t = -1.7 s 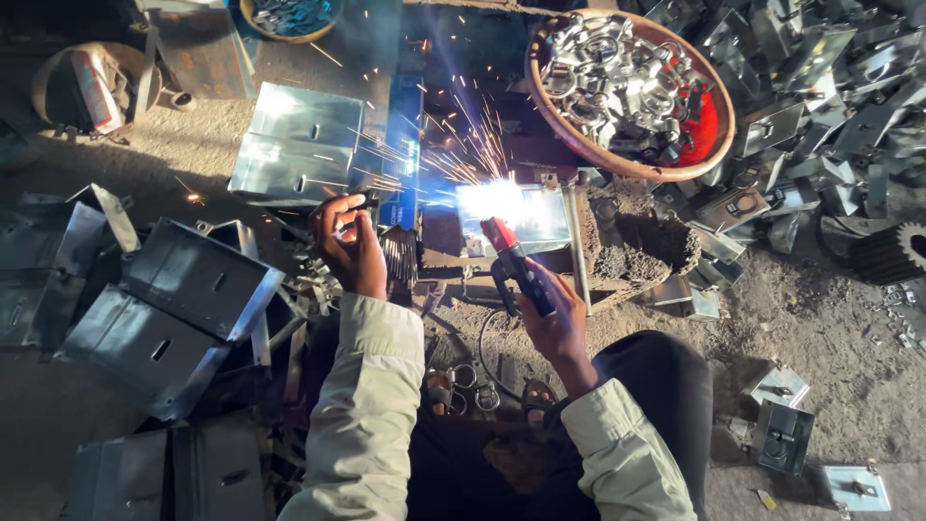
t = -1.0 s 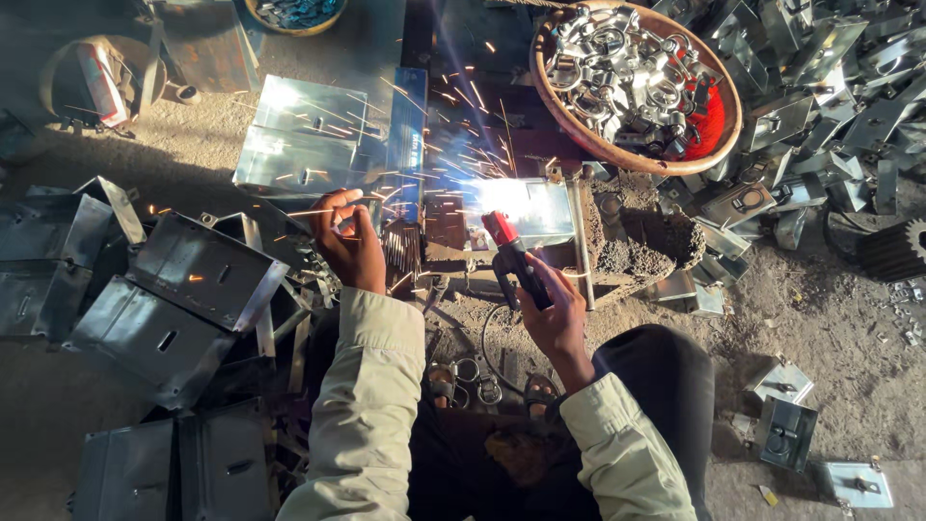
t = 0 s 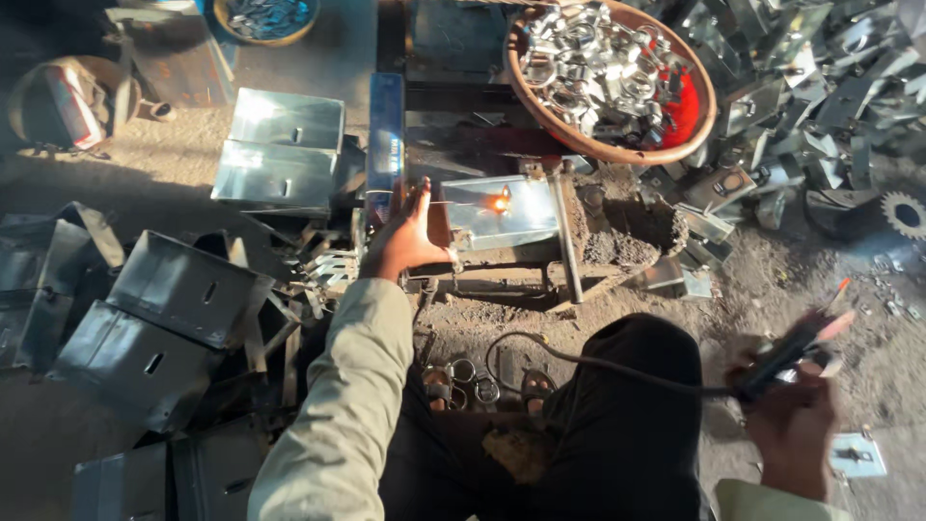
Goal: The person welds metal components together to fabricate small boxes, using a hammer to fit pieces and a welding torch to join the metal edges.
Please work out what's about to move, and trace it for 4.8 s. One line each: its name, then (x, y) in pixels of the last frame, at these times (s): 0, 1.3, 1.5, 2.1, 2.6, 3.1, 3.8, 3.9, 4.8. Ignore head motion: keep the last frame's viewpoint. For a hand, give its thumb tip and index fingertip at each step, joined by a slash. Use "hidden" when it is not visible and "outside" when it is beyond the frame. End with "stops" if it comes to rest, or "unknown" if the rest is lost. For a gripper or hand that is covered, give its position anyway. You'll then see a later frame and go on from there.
slotted sheet-metal box: (139, 363) (139, 363) (139, 363) (289, 231) (520, 223) (512, 204) (530, 206) (530, 220) (533, 231)
shiny metal ring latch: hidden hidden hidden hidden hidden hidden (581, 207) (530, 244) (508, 253)
left hand: (451, 263)/(422, 179) (526, 325)/(524, 288) (317, 292)/(287, 273) (189, 236)/(205, 245) (450, 245)/(455, 231) (509, 289)/(521, 281) (542, 265)/(528, 225) (539, 267)/(525, 228) (518, 282)/(521, 265)
right hand: (809, 369)/(773, 354) (746, 394)/(740, 389) (677, 332)/(672, 326) (595, 281)/(589, 269) (646, 189)/(644, 184) (619, 144)/(656, 105) (587, 206)/(589, 169) (552, 238)/(549, 202) (511, 262)/(512, 249)

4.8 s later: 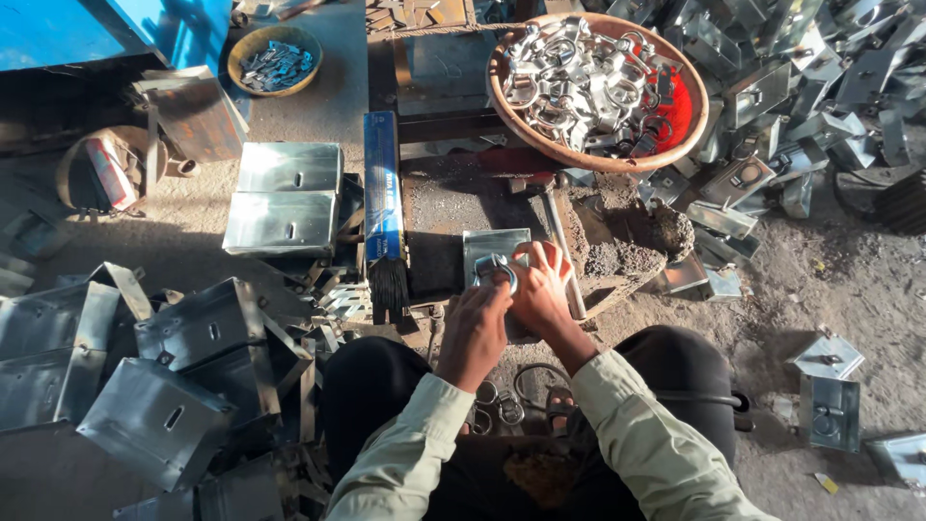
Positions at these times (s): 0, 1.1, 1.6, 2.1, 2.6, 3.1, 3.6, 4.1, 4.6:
metal-handled hammer: (558, 236) (559, 239) (669, 362) (541, 274) (534, 291) (569, 261) (586, 268) (554, 261) (560, 266)
slotted sheet-metal box: (496, 265) (489, 264) (499, 275) (492, 274) (491, 275) (490, 278) (486, 221) (483, 219) (479, 223)
left hand: (506, 303)/(507, 286) (503, 328)/(509, 314) (518, 332)/(515, 320) (508, 331)/(513, 320) (510, 332)/(509, 317) (520, 334)/(507, 313) (484, 172)/(482, 167) (481, 162)/(479, 175) (477, 165)/(478, 185)
right hand: (503, 281)/(503, 268) (572, 294)/(580, 286) (593, 408)/(603, 368) (555, 312)/(556, 274) (552, 319)/(549, 290) (565, 292)/(575, 249) (575, 322)/(593, 274) (552, 317)/(562, 275) (549, 316)/(557, 281)

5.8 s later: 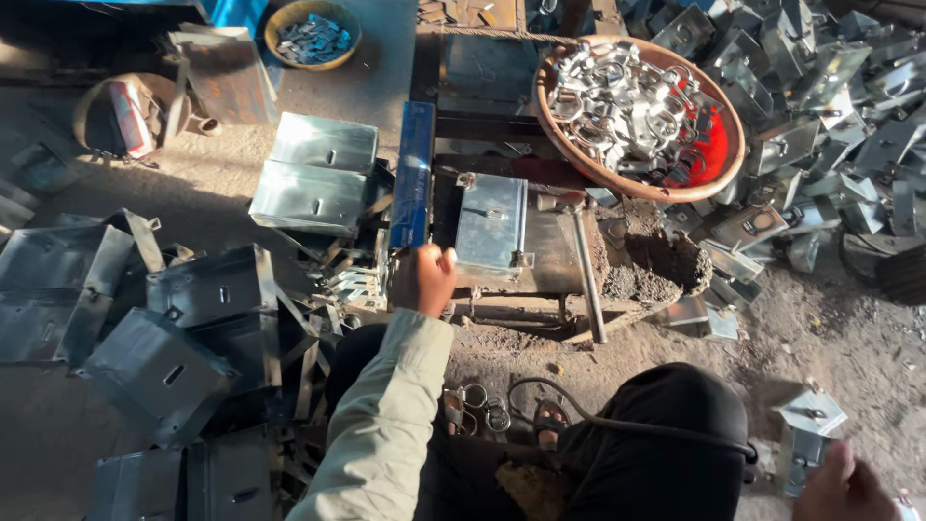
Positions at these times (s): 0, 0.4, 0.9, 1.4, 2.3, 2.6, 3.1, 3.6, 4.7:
red and black welding electrode holder: hidden hidden (828, 315) (555, 292) (544, 283) (543, 282) (543, 282) (543, 283) (724, 455)
slotted sheet-metal box: (491, 224) (485, 239) (497, 244) (505, 244) (513, 242) (513, 241) (515, 241) (513, 245) (514, 251)
left hand: (457, 254)/(458, 258) (479, 221)/(489, 220) (496, 223)/(500, 224) (504, 230)/(506, 224) (511, 230)/(514, 224) (509, 231)/(514, 224) (510, 232)/(517, 224) (510, 233)/(510, 225) (543, 295)/(472, 270)
right hand: (778, 415)/(775, 424) (731, 407)/(717, 405) (839, 352)/(807, 332) (529, 316)/(561, 295) (510, 318)/(552, 290) (510, 316)/(553, 289) (510, 317)/(550, 288) (512, 315)/(548, 288) (728, 466)/(715, 483)

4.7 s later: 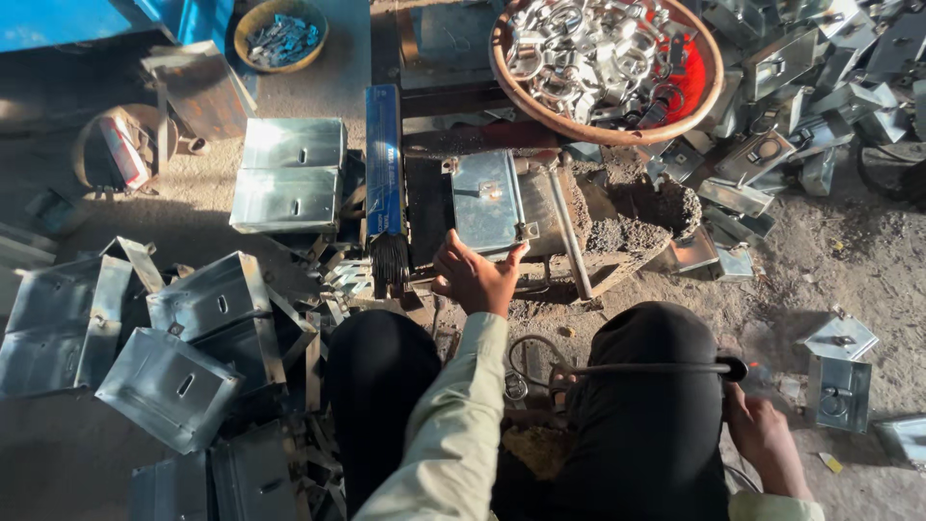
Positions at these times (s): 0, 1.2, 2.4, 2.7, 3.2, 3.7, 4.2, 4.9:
red and black welding electrode holder: (734, 370) hidden hidden (756, 305) (554, 242) (527, 238) stops
left hand: (526, 242)/(450, 229) (426, 274)/(497, 243) (454, 240)/(430, 195) (455, 256)/(440, 259) (444, 242)/(448, 251) (423, 226)/(421, 244) (403, 223)/(410, 238) (407, 222)/(416, 242)
right hand: (738, 380)/(727, 398) (481, 331)/(485, 278) (738, 391)/(704, 399) (784, 322)/(771, 309) (548, 258)/(571, 237) (494, 274)/(537, 237) stops

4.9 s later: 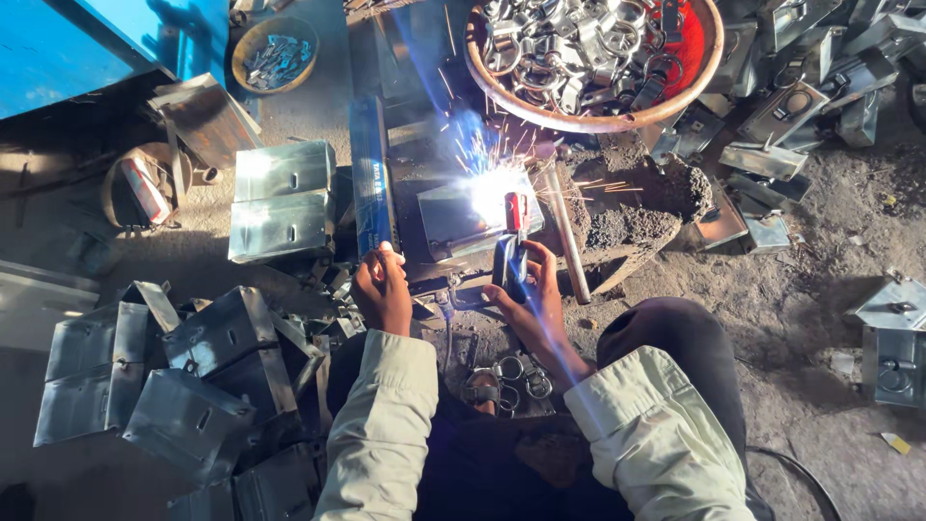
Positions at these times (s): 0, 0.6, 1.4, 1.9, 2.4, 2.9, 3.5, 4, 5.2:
red and black welding electrode holder: (512, 247) (528, 239) (474, 244) (471, 251) (473, 248) (474, 246) (728, 173) (792, 338) hidden
left hand: (385, 243)/(400, 260) (369, 241)/(391, 256) (323, 242)/(357, 248) (320, 243)/(359, 248) (312, 249)/(352, 253) (308, 249)/(351, 252) (400, 224)/(383, 200) (459, 264)/(412, 187) (376, 326)/(359, 299)
right hand: (484, 290)/(524, 243) (501, 280)/(541, 233) (498, 280)/(480, 251) (497, 278)/(480, 252) (498, 276)/(485, 249) (497, 275)/(485, 248) (756, 230)/(713, 201) (796, 361)/(774, 368) (658, 315)/(650, 308)

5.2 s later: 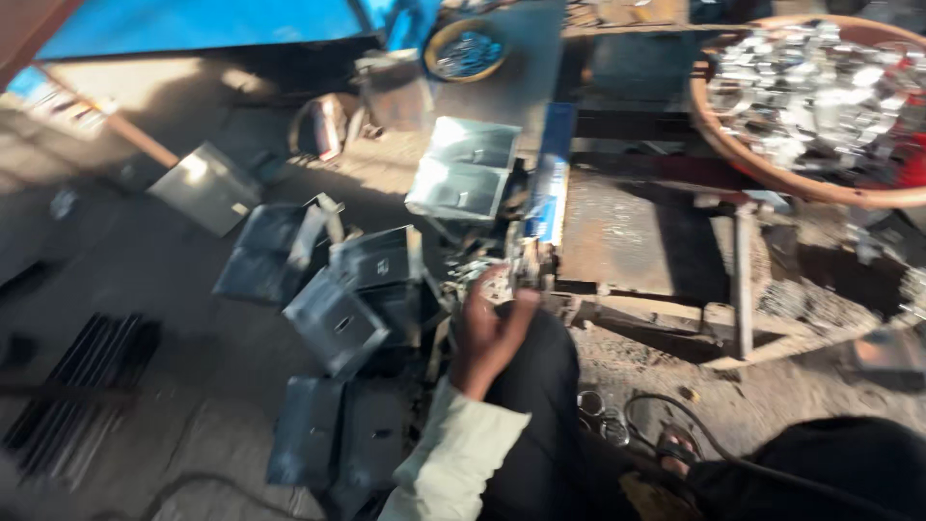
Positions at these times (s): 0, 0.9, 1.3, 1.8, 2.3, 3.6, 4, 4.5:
slotted sheet-metal box: (336, 321) (413, 240) (626, 244) (616, 239) (642, 239) (647, 297) (649, 297) (657, 282)
shiny metal ring latch: hidden hidden hidden hidden (749, 120) (673, 279) (630, 285) (618, 264)
left hand: (530, 300)/(516, 272) (388, 267)/(392, 266) (591, 271)/(593, 259) (609, 293)/(617, 274) (622, 285)/(634, 278) (628, 302)/(618, 281) (639, 303)/(622, 257) (609, 263)/(596, 250)
right hand: (792, 405)/(781, 396) (729, 342)/(724, 329) (705, 345)/(701, 333) (749, 181)/(767, 150) (719, 146)/(736, 132) (681, 267)/(677, 245) (641, 304)/(636, 256) (640, 297)/(640, 291)

